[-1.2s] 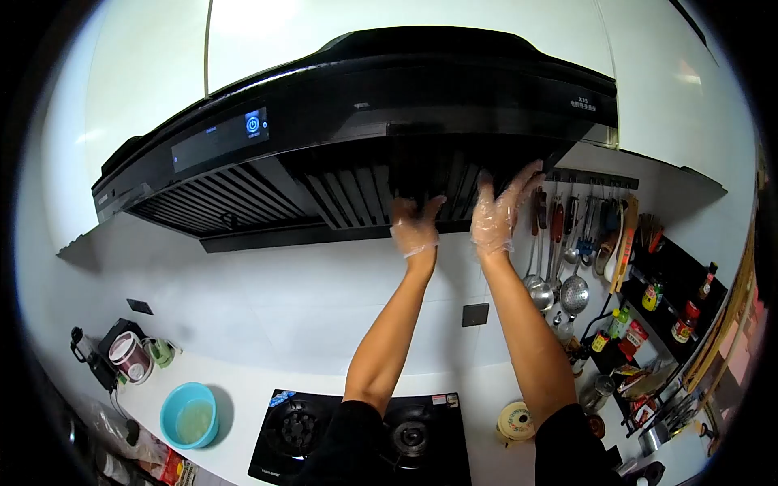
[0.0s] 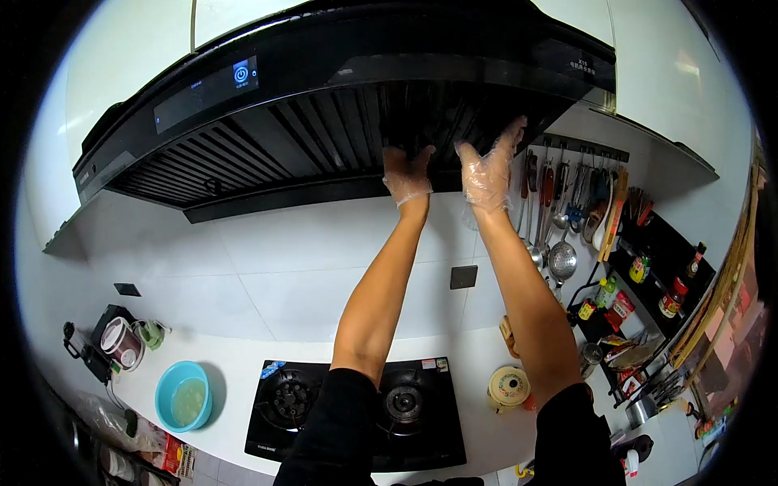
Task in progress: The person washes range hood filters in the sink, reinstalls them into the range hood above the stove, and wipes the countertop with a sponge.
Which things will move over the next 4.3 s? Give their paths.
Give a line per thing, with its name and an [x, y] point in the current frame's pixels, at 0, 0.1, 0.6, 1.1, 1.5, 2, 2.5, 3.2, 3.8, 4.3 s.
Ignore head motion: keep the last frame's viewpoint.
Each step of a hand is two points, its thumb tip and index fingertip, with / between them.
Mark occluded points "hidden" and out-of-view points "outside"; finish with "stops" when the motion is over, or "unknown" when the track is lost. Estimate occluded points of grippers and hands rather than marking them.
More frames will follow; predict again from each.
black slatted range hood filter: [407, 131] [408, 131] [407, 131] [399, 147] [399, 147] hidden hidden hidden hidden hidden
left hand: [430, 150]/[405, 154] [429, 151]/[405, 155] [428, 152]/[404, 153] [435, 214]/[414, 200] [449, 417]/[447, 410] [477, 455]/[476, 448] outside unknown
right hand: [461, 142]/[522, 120] [461, 144]/[522, 121] [453, 143]/[514, 115] [468, 220]/[510, 178] [469, 383]/[470, 373] [501, 449]/[501, 443] outside unknown

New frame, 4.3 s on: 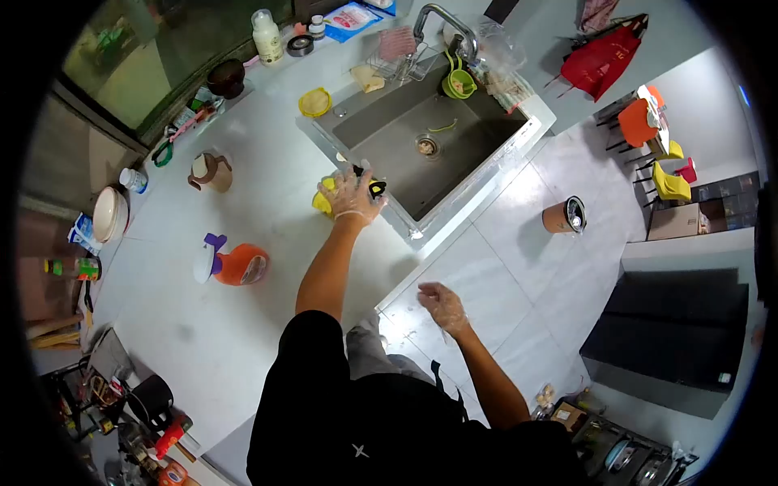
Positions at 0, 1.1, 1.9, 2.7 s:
yellow and black cleaning cloth: [348, 192] [220, 348] [215, 307] [444, 233]
left hand: [382, 198]/[367, 170] [229, 357]/[203, 349] [220, 324]/[204, 302] [449, 251]/[460, 223]
right hand: [420, 298]/[423, 287] [306, 376]/[306, 364] [294, 369]/[299, 359] [490, 324]/[488, 319]

